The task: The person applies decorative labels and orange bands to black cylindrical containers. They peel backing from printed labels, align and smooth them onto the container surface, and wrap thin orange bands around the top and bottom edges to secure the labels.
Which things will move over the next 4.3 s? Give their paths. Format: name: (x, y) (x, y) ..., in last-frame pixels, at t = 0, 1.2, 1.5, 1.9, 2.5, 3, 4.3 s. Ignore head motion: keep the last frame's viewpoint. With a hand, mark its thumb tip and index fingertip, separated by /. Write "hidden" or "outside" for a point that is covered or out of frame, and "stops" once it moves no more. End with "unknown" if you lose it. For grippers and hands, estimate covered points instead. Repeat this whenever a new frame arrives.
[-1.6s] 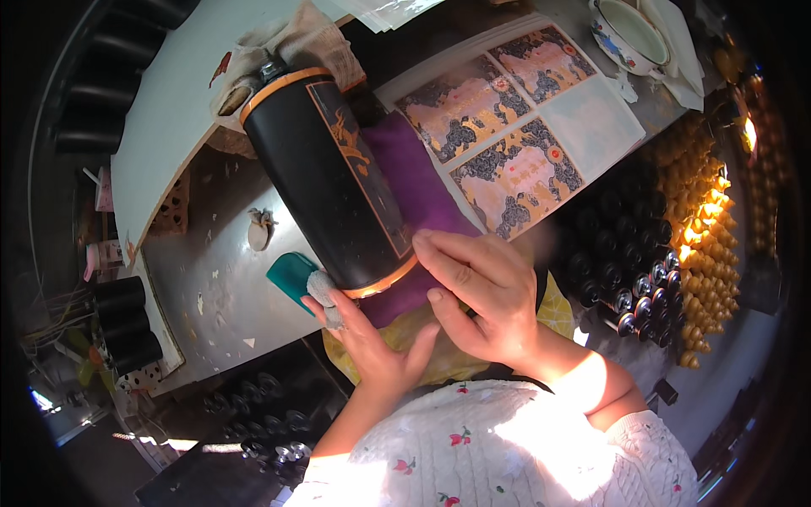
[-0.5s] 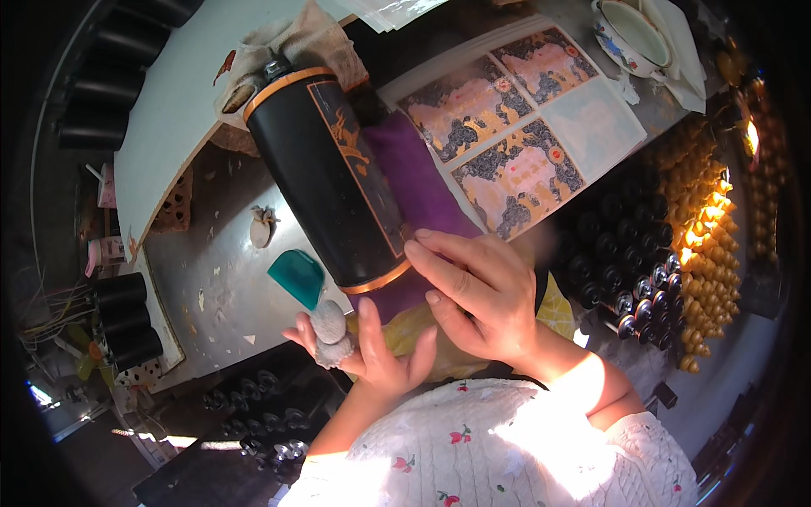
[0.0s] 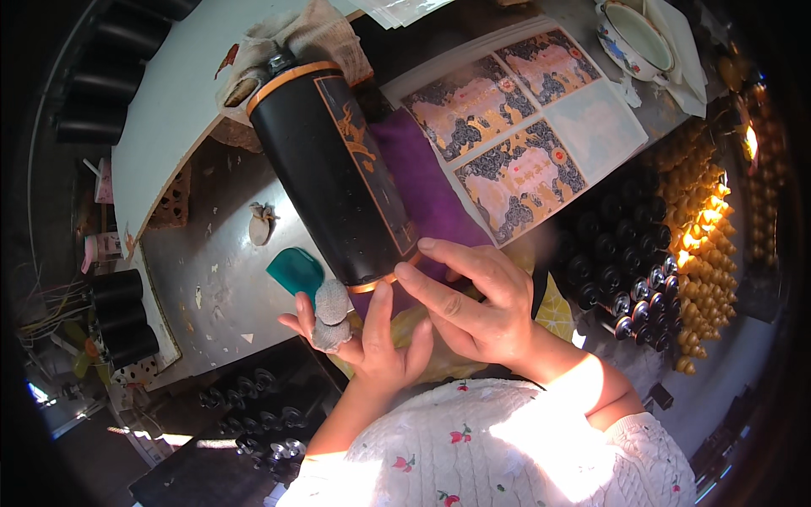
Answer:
blue scraper: hidden hidden (510, 215) (433, 258) (430, 254) (450, 245) (455, 244)
left hand: (423, 317)/(380, 282) (422, 319)/(351, 281) (384, 274)/(281, 242) (393, 260)/(294, 192) (385, 267)/(287, 207) (390, 263)/(275, 203) (361, 294)/(299, 202)
right hand: (433, 295)/(405, 274) (435, 292)/(413, 252) (528, 201)/(520, 169) (428, 272)/(427, 223) (432, 266)/(432, 218) (442, 261)/(445, 214) (451, 250)/(450, 217)

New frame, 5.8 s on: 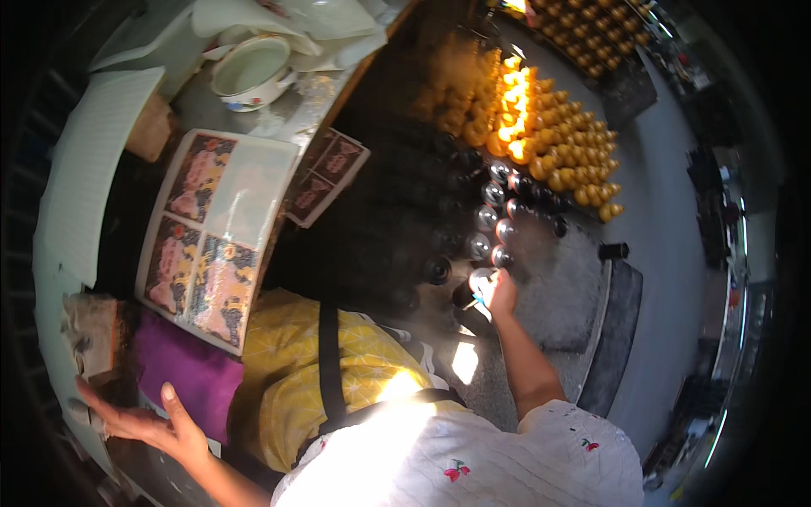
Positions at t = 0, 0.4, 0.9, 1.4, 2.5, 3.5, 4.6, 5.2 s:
black bottle without bands: outside outside outside outside (110, 410) (139, 383) (121, 385) (107, 406)
blue scraper: (474, 302) hidden hidden hidden hidden hidden (305, 211) (361, 179)
black and gold printed label: (199, 177) (199, 177) (199, 177) (199, 177) (199, 177) (199, 177) (241, 193) (288, 170)
left hand: (160, 381)/(81, 382) (129, 382)/(77, 396) outside outside (163, 383)/(115, 384) (214, 405)/(149, 410) (212, 415)/(144, 404) (145, 377)/(121, 368)
right hand: (486, 278)/(495, 279) (480, 212)/(489, 204) (368, 192)/(360, 167) (440, 255)/(423, 224) (171, 342)/(137, 292) (259, 69)/(267, 62) (286, 184)/(279, 162) (335, 140)/(341, 142)

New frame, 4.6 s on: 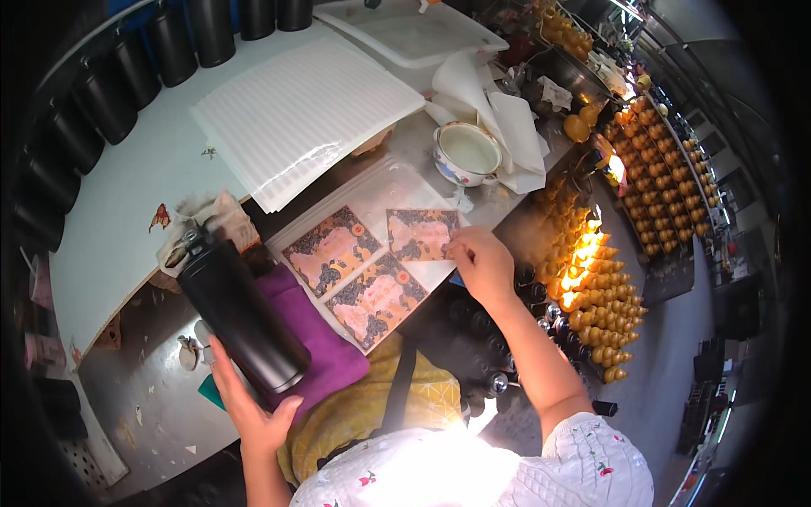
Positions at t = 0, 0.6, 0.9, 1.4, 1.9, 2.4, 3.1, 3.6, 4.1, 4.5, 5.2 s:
black bottle without bands: (245, 317) (216, 330) (201, 335) (236, 329) (236, 329) (239, 327) (243, 323) stops
blue scraper: (457, 276) (491, 273) (483, 264) (447, 235) (458, 234) (414, 257) (372, 302) (350, 397) (290, 297) (301, 318) (302, 306)
black and gold printed label: (422, 234) (446, 237) (444, 239) (426, 229) (438, 225) (375, 258) (326, 305) (278, 387) (249, 320) stops
left hand: (299, 391)/(213, 340) (259, 322)/(200, 288) (322, 366)/(227, 305) (451, 173)/(460, 160) (313, 234)/(321, 203) (298, 366)/(231, 307) (305, 372)/(241, 327) (302, 379)/(254, 355) (204, 301)/(211, 309) (242, 341)/(185, 324) (262, 351)/(213, 293)
right hand: (455, 249)/(458, 231) (490, 236)/(491, 240) (481, 230)/(485, 229) (457, 203)/(458, 202) (462, 204)/(462, 199) (399, 213)/(389, 208) (338, 276)/(336, 268) (279, 353)/(276, 342) (246, 265)/(236, 241) (280, 334)/(246, 250) (283, 323)/(239, 276)

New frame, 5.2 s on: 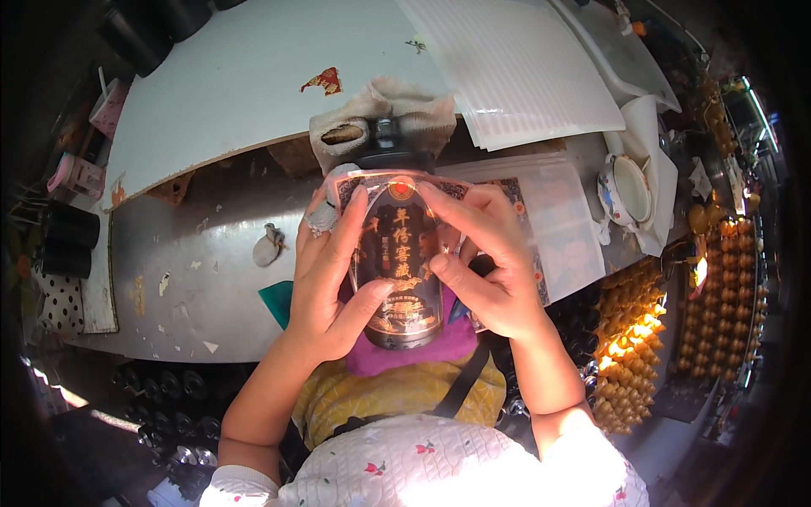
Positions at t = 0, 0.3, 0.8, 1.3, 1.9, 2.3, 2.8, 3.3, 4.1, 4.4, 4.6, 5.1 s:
black and gold printed label: (400, 251) (410, 316) (407, 289) (403, 261) (402, 256) (403, 252) (406, 252) (402, 251) (399, 249) (391, 250) (387, 248) (379, 248)
left hand: (391, 290)/(366, 199) (376, 357)/(371, 297) (351, 326)/(345, 274) (388, 284)/(364, 208) (401, 287)/(361, 189) (397, 286)/(353, 187) (393, 300)/(354, 197) (384, 308)/(343, 208) (400, 301)/(338, 184) (386, 292)/(316, 183) (382, 303)/(316, 194) (375, 323)/(305, 205)
right hand: (435, 272)/(425, 198) (451, 323)/(456, 304) (471, 286)/(452, 261) (442, 254)/(434, 193) (422, 277)/(427, 187) (421, 284)/(431, 181) (422, 290)/(434, 175) (425, 304)/(433, 180) (424, 305)/(429, 182) (420, 296)/(456, 176) (411, 323)/(440, 207) (409, 347)/(432, 248)

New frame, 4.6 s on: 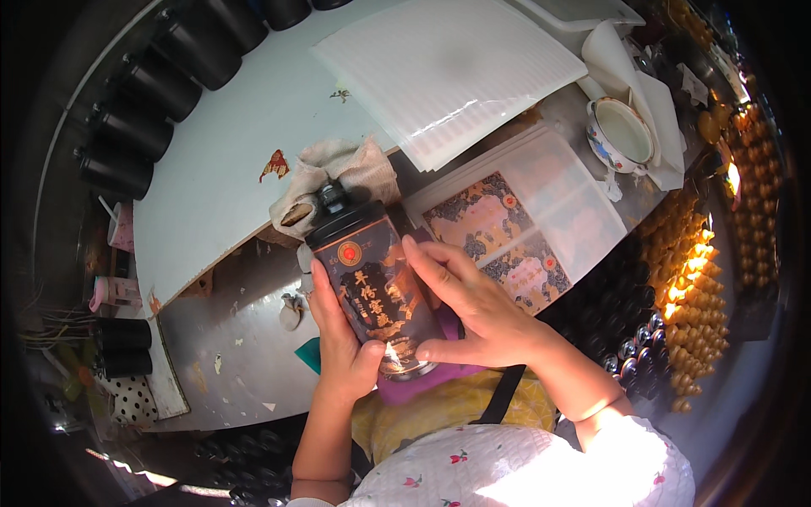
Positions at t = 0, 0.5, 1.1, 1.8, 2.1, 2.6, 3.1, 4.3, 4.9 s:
black bottle without bands: (376, 286) (377, 289) (377, 289) (382, 288) (381, 289) (378, 289) (376, 294) (383, 288) (365, 303)
black and gold printed label: (375, 293) (370, 294) (367, 294) (371, 294) (371, 292) (368, 293) (367, 294) (408, 278) (391, 292)
left hand: (381, 343)/(308, 261) (381, 361)/(301, 274) (403, 391)/(306, 290) (393, 340)/(304, 254) (389, 326)/(301, 243) (376, 331)/(303, 256) (351, 322)/(316, 248) (420, 359)/(359, 305) (425, 373)/(340, 291)
right hand: (421, 351)/(406, 242) (427, 372)/(414, 281) (439, 352)/(431, 277) (393, 316)/(385, 217) (388, 314)/(374, 217) (389, 323)/(386, 213) (390, 332)/(397, 220) (460, 316)/(441, 297) (464, 304)/(447, 276)

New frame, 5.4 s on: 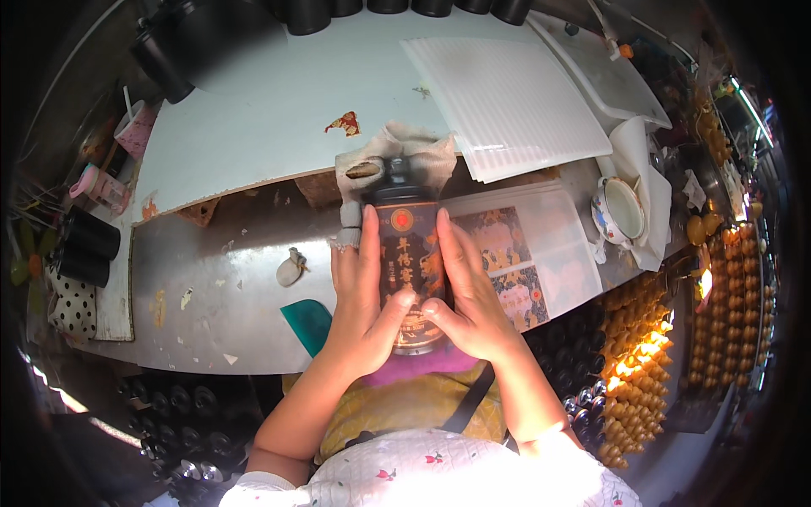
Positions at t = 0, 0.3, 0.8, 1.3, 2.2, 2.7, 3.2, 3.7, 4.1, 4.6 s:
black bottle without bands: (407, 269) (405, 264) (406, 266) (405, 264) (405, 259) (394, 265) (381, 231) (383, 266) (384, 263) (397, 259)
blue scraper: hidden hidden hidden (478, 314) (413, 301) (444, 283) (365, 260) (450, 258) (438, 166) (447, 185)
black and gold printed label: (407, 273) (404, 270) (406, 271) (405, 270) (407, 261) (391, 269) (384, 215) (381, 270) (384, 268) (397, 265)
left hand: (418, 296)/(365, 211) (389, 293)/(357, 216) (404, 309)/(354, 231) (424, 355)/(352, 260) (419, 336)/(365, 262) (407, 338)/(352, 262) (394, 336)/(352, 264) (397, 336)/(342, 261) (395, 335)/(346, 261) (406, 328)/(356, 253)
right hand: (416, 305)/(444, 213) (416, 301)/(441, 208) (413, 305)/(442, 210) (500, 248)/(484, 213) (412, 329)/(399, 313) (443, 275)/(457, 268) (376, 270)/(397, 247) (450, 254)/(456, 252) (426, 186)/(437, 169) (434, 200)/(446, 188)

